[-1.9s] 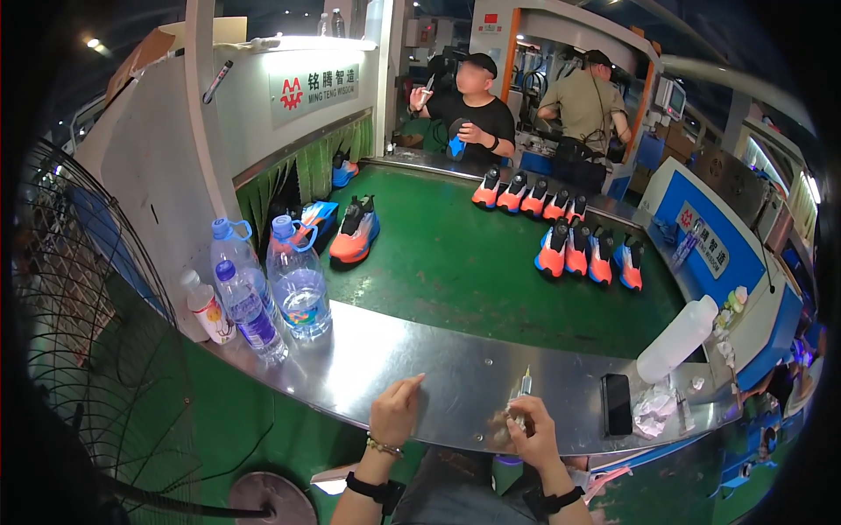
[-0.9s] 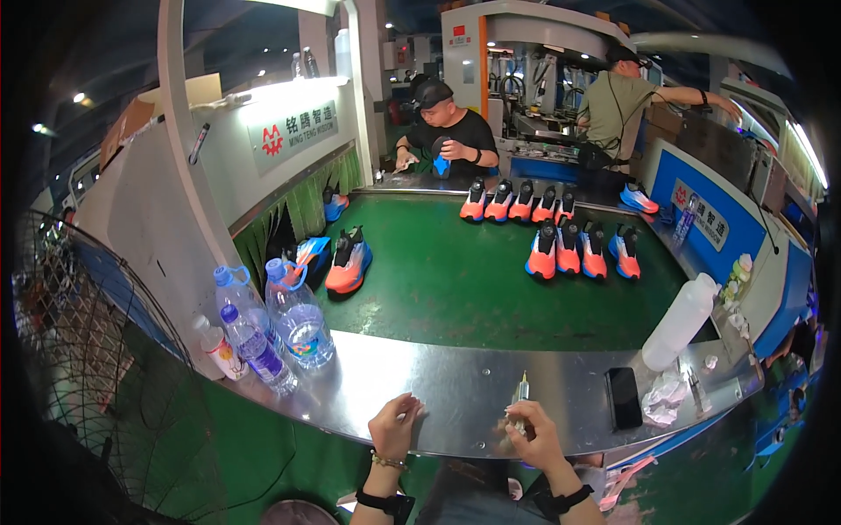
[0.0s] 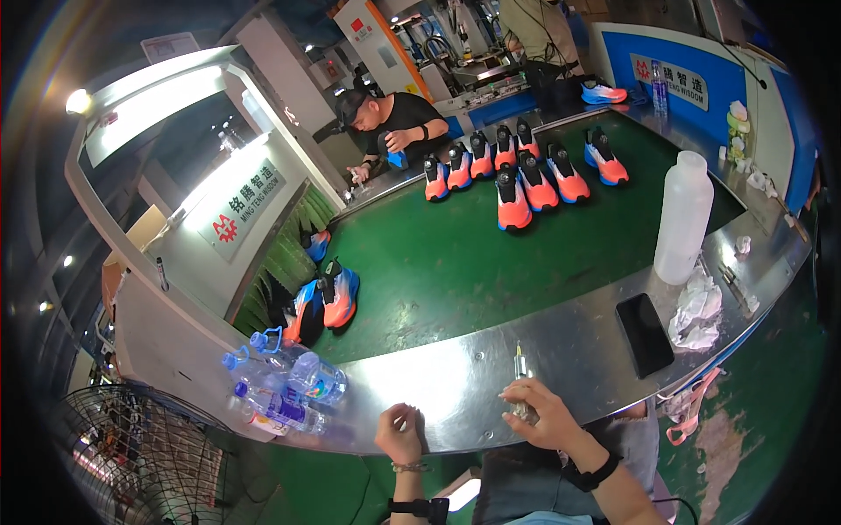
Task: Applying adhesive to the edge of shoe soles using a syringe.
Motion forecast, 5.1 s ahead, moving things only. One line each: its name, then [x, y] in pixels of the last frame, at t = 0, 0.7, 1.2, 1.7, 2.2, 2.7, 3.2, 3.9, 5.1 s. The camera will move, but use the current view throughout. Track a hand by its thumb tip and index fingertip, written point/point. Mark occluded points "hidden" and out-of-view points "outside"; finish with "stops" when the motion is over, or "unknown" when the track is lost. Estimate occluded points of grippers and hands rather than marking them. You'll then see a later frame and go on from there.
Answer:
left hand: [411, 411]/[404, 408] [404, 411]/[399, 403] [406, 413]/[401, 402] [416, 409]/[408, 406] [409, 410]/[401, 406] [408, 411]/[401, 405] [411, 412]/[404, 405] [412, 409]/[401, 402] [413, 388]/[411, 378]
right hand: [509, 416]/[509, 398] [509, 418]/[509, 398] [510, 417]/[510, 399] [511, 417]/[511, 399] [512, 416]/[511, 397] [512, 416]/[512, 398] [518, 412]/[515, 394] [526, 407]/[519, 390] [523, 416]/[524, 398]

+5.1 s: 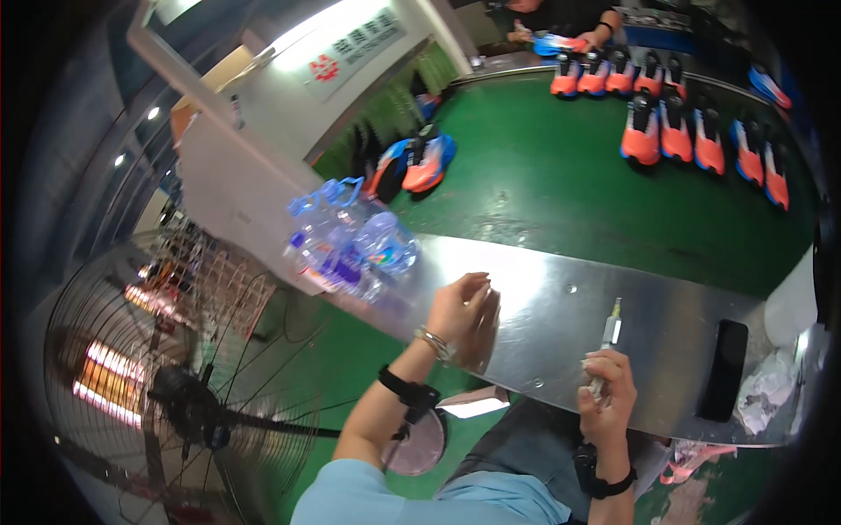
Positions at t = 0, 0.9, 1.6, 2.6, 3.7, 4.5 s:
glue syringe with beige pad: [610, 341] [779, 410] [749, 449] [708, 447] [677, 398] [651, 428]
coral and blue sneaker: [640, 133] [630, 127] [519, 381] [664, 377] [586, 321] [567, 315]
left hand: [484, 291]/[486, 278] [619, 131]/[617, 144] [448, 390]/[455, 377] [649, 426]/[695, 313] [578, 192]/[570, 176] [576, 195]/[566, 181]
right hand: [580, 387]/[592, 367] [761, 445]/[763, 428] [756, 457]/[756, 440] unknown

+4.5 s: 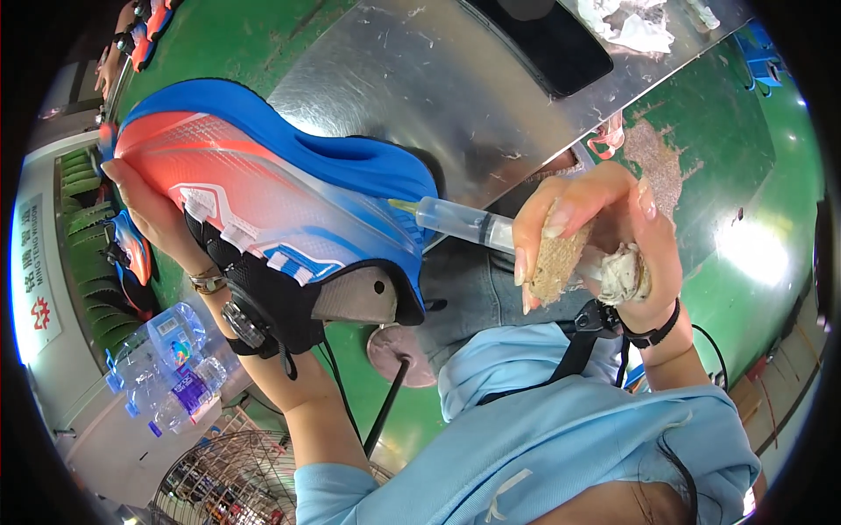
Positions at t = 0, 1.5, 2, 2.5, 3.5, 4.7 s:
glue syringe with beige pad: [489, 230] [458, 264] [551, 320] [613, 279] [564, 283] outside
coral and blue sneaker: [276, 210] [369, 237] [374, 233] [387, 193] [347, 140] hidden
left hand: [127, 154]/[132, 144] [408, 361]/[394, 312] [448, 324]/[471, 242] [476, 236]/[490, 139] [425, 132]/[465, 110] [195, 56]/[229, 44]
right hand: [655, 177]/[532, 222] [577, 235]/[490, 264] [768, 392]/[641, 403] [777, 404]/[686, 414] [632, 436]/[578, 401] [678, 55]/[666, 32]

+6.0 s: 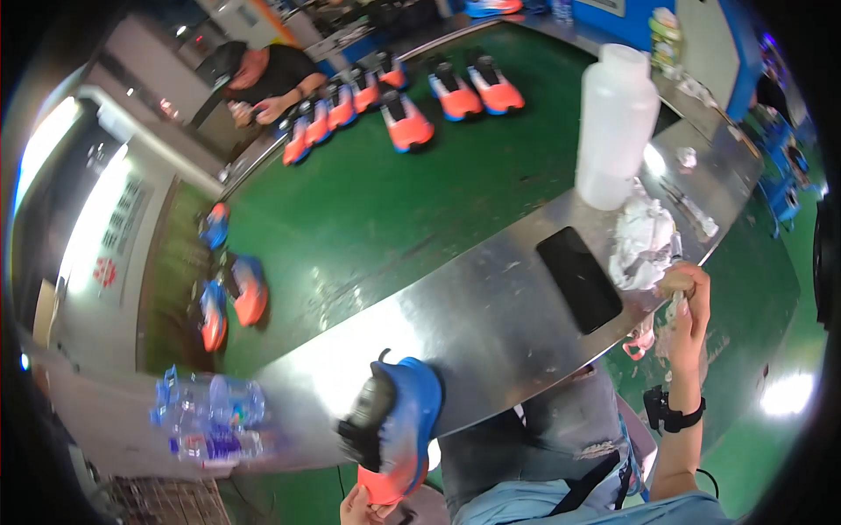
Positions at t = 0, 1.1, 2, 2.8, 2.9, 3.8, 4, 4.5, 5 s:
glue syringe with beige pad: [678, 262] [568, 440] [525, 401] [534, 420] [532, 417] [505, 396] [510, 411] [541, 441] [610, 423]
coral and blue sneaker: [397, 427] [425, 461] [435, 383] [401, 375] [397, 376] [434, 414] [455, 427] [453, 423] [482, 391]
left hand: [362, 486]/[367, 471] [472, 483]/[434, 368] [378, 376]/[338, 293] [303, 285]/[294, 262] [304, 286]/[295, 269] [396, 474]/[379, 444] [453, 495]/[445, 450] [485, 490]/[504, 452] [532, 412]/[546, 363]
right hand: [681, 299]/[678, 268] [713, 474]/outside [659, 409]/[587, 479] [642, 405]/[565, 464] [635, 409]/[561, 463] [590, 387]/[546, 424] [599, 401]/[559, 439] [646, 441]/[586, 494] [712, 452]/[642, 504]

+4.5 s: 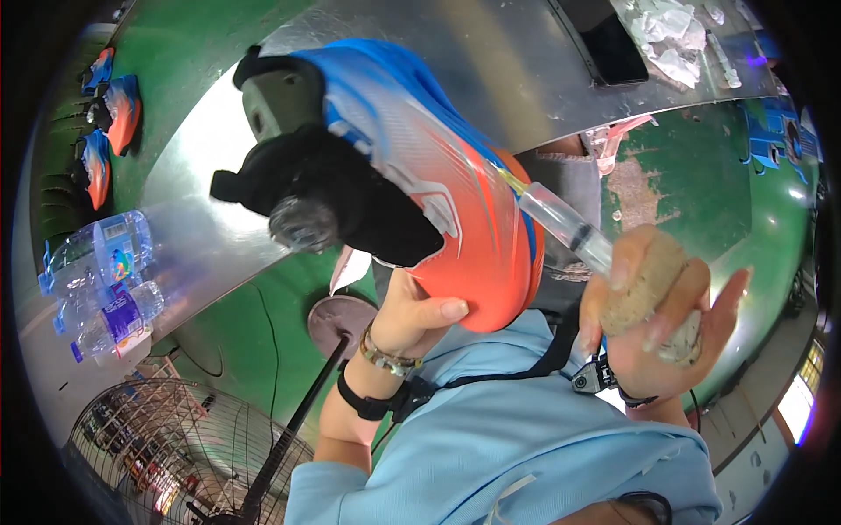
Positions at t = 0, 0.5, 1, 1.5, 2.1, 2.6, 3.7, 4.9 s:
glue syringe with beige pad: [569, 227] [677, 222] [665, 200] [641, 214] [739, 117] [713, 95] [683, 103] [703, 163]
coral and blue sneaker: [394, 184] [454, 115] [462, 53] [448, 22] [142, 76] [136, 87] stops
coral and blue sneaker: hidden hidden hidden hidden hidden hidden [211, 270] [385, 129]
left hand: [452, 317]/[473, 250] [542, 173]/[548, 108] [540, 88]/[550, 69] [524, 44]/[544, 55] [145, 98]/[157, 95] outside [242, 291]/[244, 268] unknown
right hand: [755, 270]/[654, 347] [812, 327]/[725, 381] [782, 383]/[682, 377] [719, 418]/[634, 379] [764, 198]/[727, 161] [749, 158]/[710, 142] [710, 115]/[694, 95] unknown

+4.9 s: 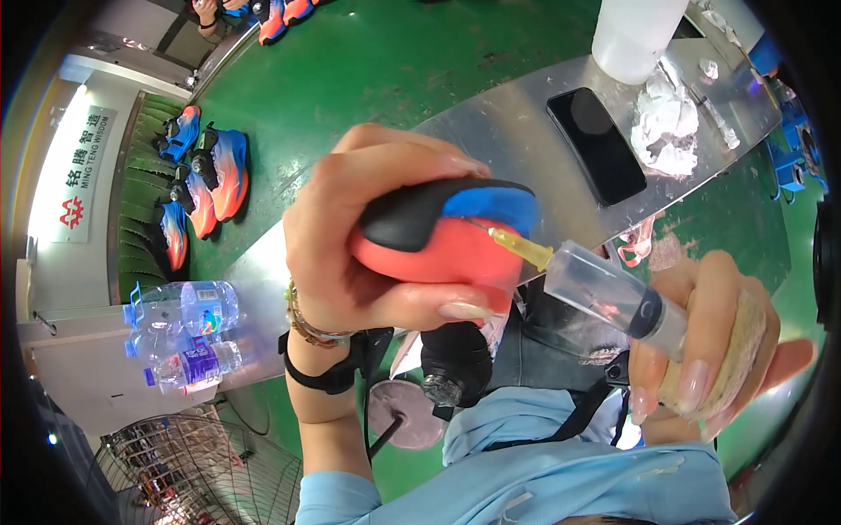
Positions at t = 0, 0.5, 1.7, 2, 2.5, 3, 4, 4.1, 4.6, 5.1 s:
glue syringe with beige pad: [614, 297] [547, 273] [528, 258] [512, 235] [506, 270] [529, 307] [611, 287] [605, 281] [582, 292] [717, 195]
coral and blue sneaker: [444, 256] [365, 253] [447, 206] [403, 228] [416, 278] [423, 274] [450, 216] [449, 202] [439, 181] [348, 114]
left hand: [482, 363]/[433, 149] [325, 250]/[303, 112] [285, 163]/[327, 178] [269, 260]/[287, 262] [395, 369]/[412, 348] [443, 367]/[460, 330] [536, 230]/[537, 179] [530, 216]/[536, 173] [525, 189]/[537, 184] [256, 136]/[278, 131]
right hand: [803, 352]/[709, 398] [749, 277]/[647, 366] [634, 284]/[562, 331] [591, 246]/[539, 301] [603, 258]/[532, 323] [645, 291]/[556, 370] [751, 377]/[626, 406] [741, 387]/[613, 407] [624, 441]/[571, 392] [753, 263]/[696, 238]

